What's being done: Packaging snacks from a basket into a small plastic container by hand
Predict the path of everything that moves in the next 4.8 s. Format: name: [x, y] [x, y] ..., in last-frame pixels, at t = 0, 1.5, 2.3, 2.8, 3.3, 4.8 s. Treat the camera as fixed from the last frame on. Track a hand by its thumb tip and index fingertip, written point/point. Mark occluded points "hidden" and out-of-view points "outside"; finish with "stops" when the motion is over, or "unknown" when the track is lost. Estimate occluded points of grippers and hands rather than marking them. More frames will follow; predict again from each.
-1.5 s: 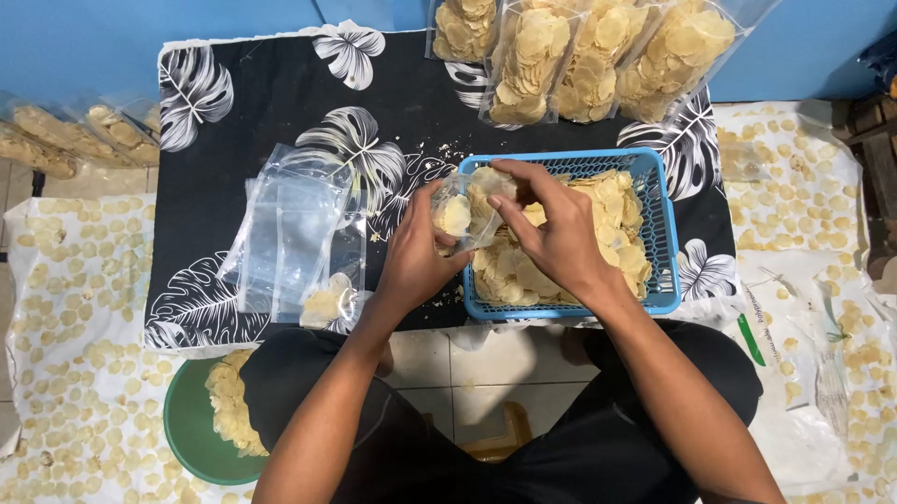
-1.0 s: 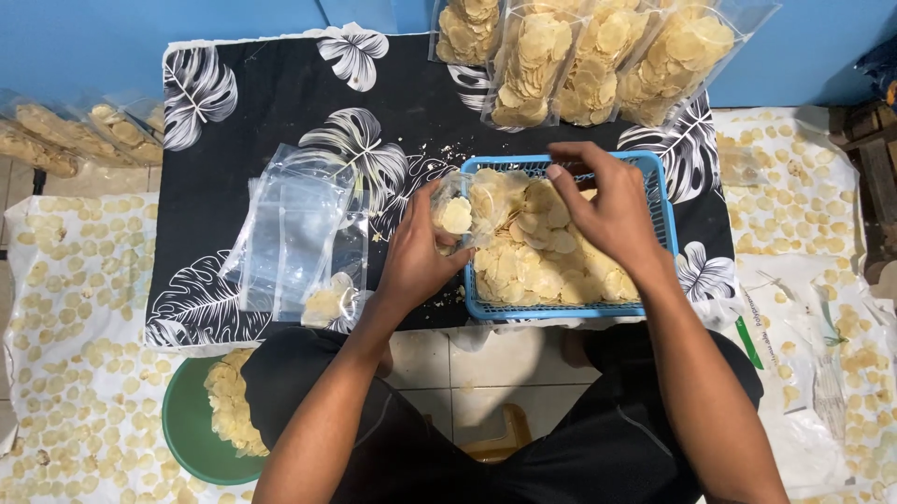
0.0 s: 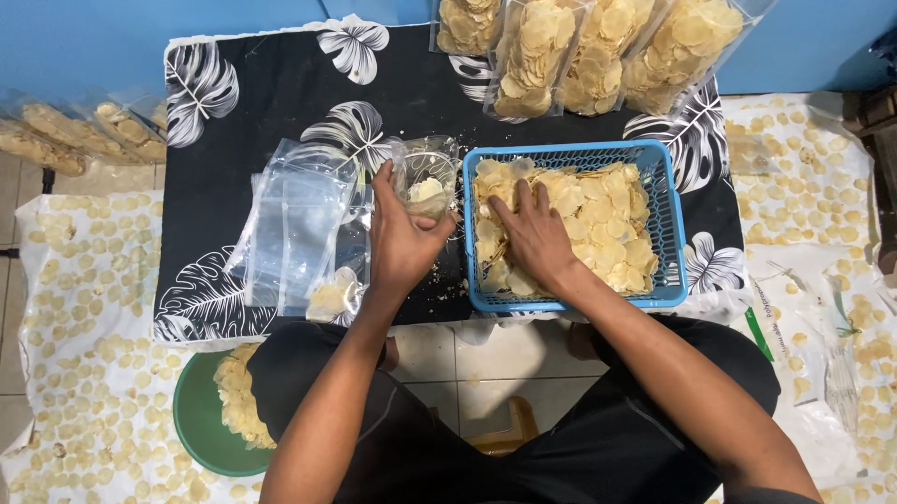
clear plastic pouch partly filled with chips: [426, 185] [454, 197] [464, 201] [465, 205] [466, 210] [453, 217]
left hand: [444, 222]/[384, 161] [463, 243]/[430, 176] [468, 247]/[443, 179] [463, 265]/[425, 181] unknown
right hand: [529, 233]/[493, 199] [570, 209]/[563, 205] [510, 181]/[504, 171] [502, 189]/[495, 164] [503, 187]/[497, 159] [500, 215]/[489, 197]

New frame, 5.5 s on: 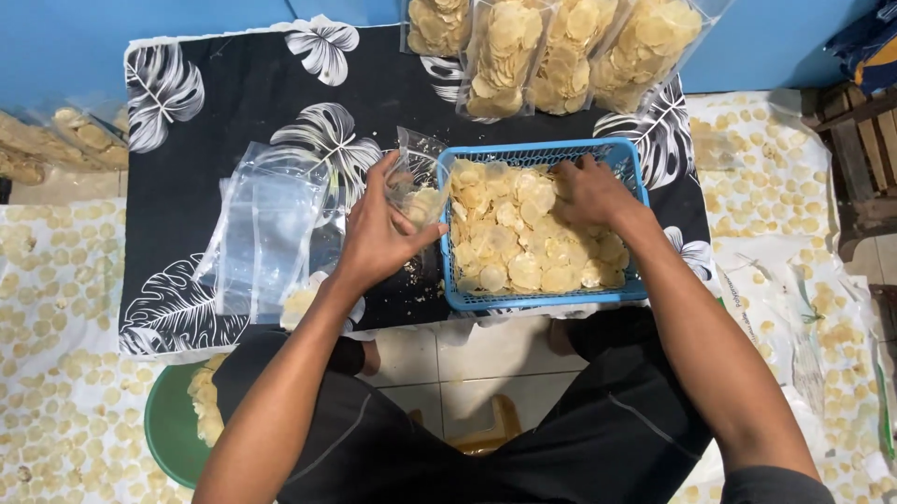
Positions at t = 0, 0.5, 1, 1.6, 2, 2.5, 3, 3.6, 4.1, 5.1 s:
clear plastic pouch partly filled with chips: [419, 189] [423, 198] [424, 204] [420, 205] [418, 211] [424, 213] [425, 210] [429, 212] [432, 212] [435, 215]
left hand: [443, 234]/[395, 152] [448, 251]/[398, 160] [453, 255]/[403, 169] [446, 262]/[392, 162] [439, 271]/[397, 175] [439, 262]/[395, 163] [438, 262]/[403, 174] [429, 253]/[402, 170] [444, 260]/[405, 170] [445, 253]/[413, 184]
right hand: [556, 208]/[559, 175] [502, 230]/[531, 181] [495, 238]/[510, 182] [531, 206]/[530, 178] [545, 208]/[540, 184] [545, 200]/[539, 200] [536, 218]/[552, 213] [519, 182]/[519, 169] [514, 178]/[505, 157] [536, 207]/[531, 203]

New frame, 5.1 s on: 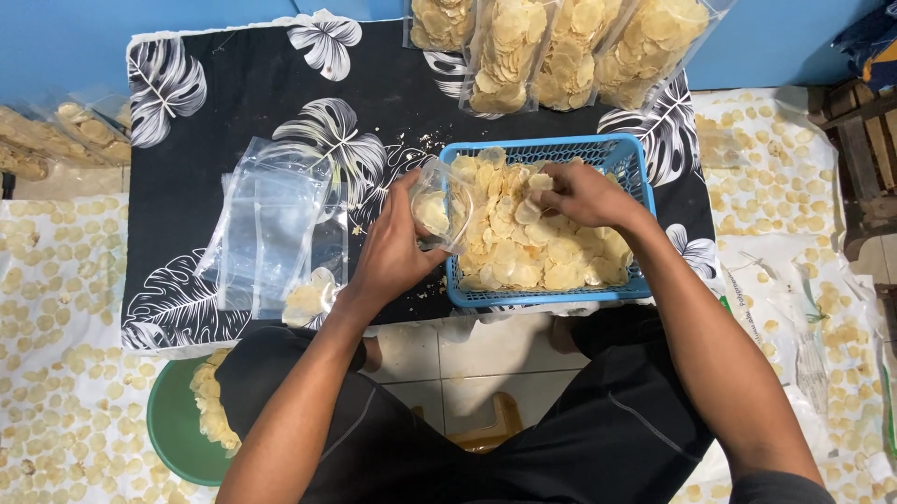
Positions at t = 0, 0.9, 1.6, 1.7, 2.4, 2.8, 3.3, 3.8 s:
round yellow chip: hidden hidden hidden hidden [535, 194] [503, 166] [461, 216] hidden
left hand: [449, 246]/[416, 177] [438, 249]/[415, 172] [440, 246]/[415, 175] [439, 247]/[415, 175] [439, 249]/[414, 175] [438, 251]/[417, 169] [446, 250]/[421, 172] [453, 263]/[422, 159]
right hand: [540, 201]/[535, 197] [523, 152]/[521, 133] [519, 195]/[506, 189] [522, 199]/[515, 196] [547, 194]/[543, 185] [510, 173]/[513, 152] [476, 210]/[474, 203] [458, 211]/[456, 214]

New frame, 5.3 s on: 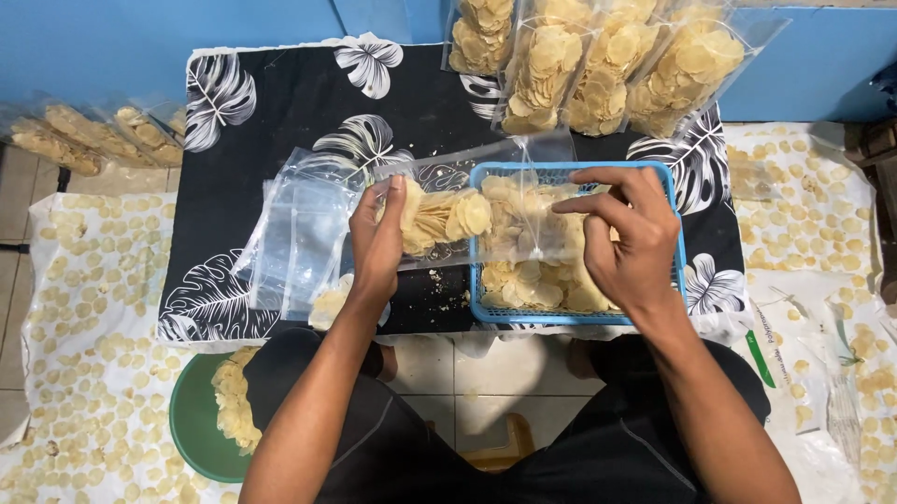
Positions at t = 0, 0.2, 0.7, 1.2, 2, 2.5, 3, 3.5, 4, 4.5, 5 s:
clear plastic pouch partly filled with chips: [469, 214] [474, 235] [486, 275] [474, 271] [484, 269] [481, 243] [462, 215] [459, 224] [452, 211] [453, 215] [471, 219]
left hand: [397, 182]/[400, 181] [402, 185]/[415, 191] [451, 209]/[455, 219] [448, 207]/[447, 221] [458, 214]/[460, 232] [433, 205]/[426, 196] [493, 286]/[487, 185] [467, 255]/[438, 176] [468, 246]/[430, 170] [466, 248]/[430, 173] [478, 252]/[454, 177]
right hand: [595, 205]/[556, 219] [557, 247]/[527, 228] [539, 310]/[518, 292] [532, 314]/[498, 286] [529, 312]/[495, 278] [536, 276]/[510, 242] [495, 257]/[462, 235] [572, 187]/[567, 173] [532, 238]/[528, 207] [570, 217]/[570, 221] [563, 208]/[563, 211]

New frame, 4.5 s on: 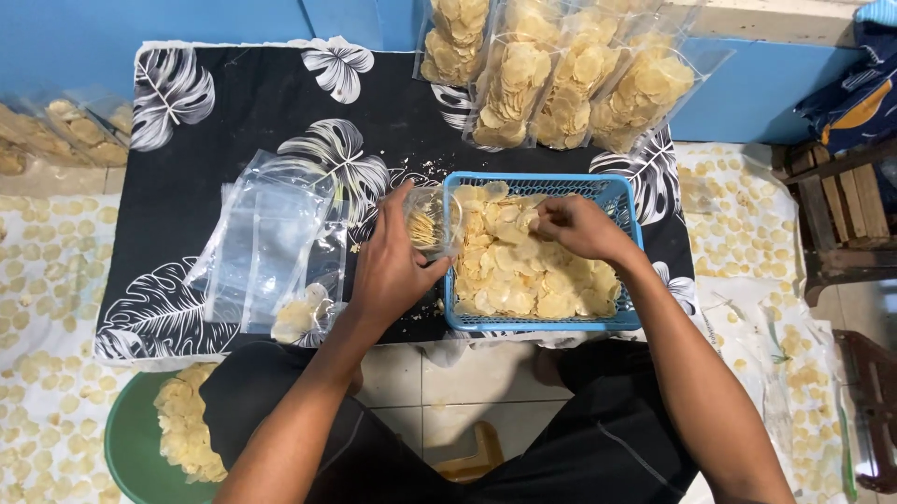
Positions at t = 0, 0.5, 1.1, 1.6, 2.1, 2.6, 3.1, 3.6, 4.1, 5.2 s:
clear plastic pouch partly filled with chips: [430, 224] [448, 229] stops
round yellow chip: hidden [527, 218] [476, 222] hidden hidden hidden hidden hidden hidden hidden
round yellow chip: hidden hidden hidden hidden hidden [537, 201] [502, 223] hidden hidden hidden
left hand: [442, 257]/[407, 181] [454, 261]/[431, 187] [460, 262]/[444, 191] [461, 263]/[441, 191] [463, 265]/[444, 191] [461, 264]/[443, 193] [460, 265]/[445, 193] [459, 261]/[441, 190] stops
right hand: [540, 228]/[540, 232] [534, 218]/[534, 221] [495, 228]/[494, 207] [545, 220]/[538, 212] [530, 231]/[538, 227] [542, 206]/[543, 196] [507, 226]/[505, 214] [511, 223]/[502, 201] [550, 205]/[546, 191] [532, 236]/[525, 219]

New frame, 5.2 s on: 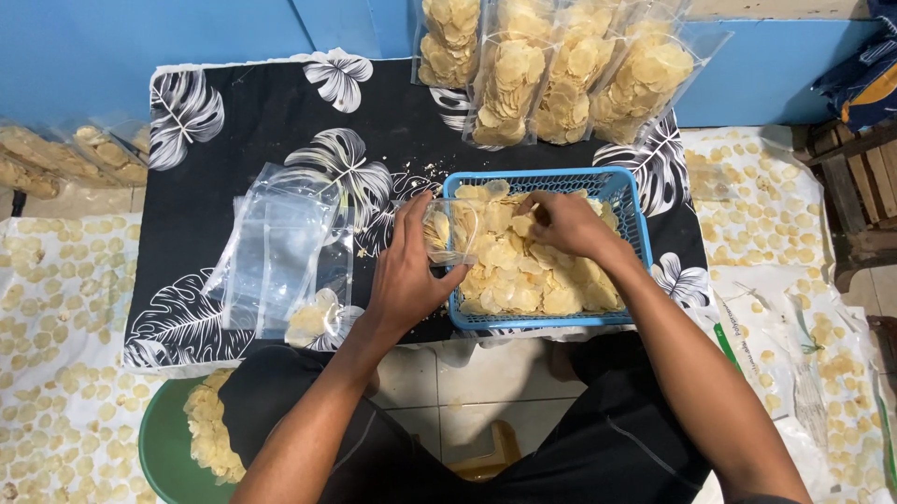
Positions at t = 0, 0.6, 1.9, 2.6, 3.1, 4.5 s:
right hand: [535, 233]/[527, 216] [543, 227]/[541, 221] [521, 243]/[519, 234] [491, 219]/[483, 205] [557, 226]/[552, 213] [512, 233]/[508, 225]

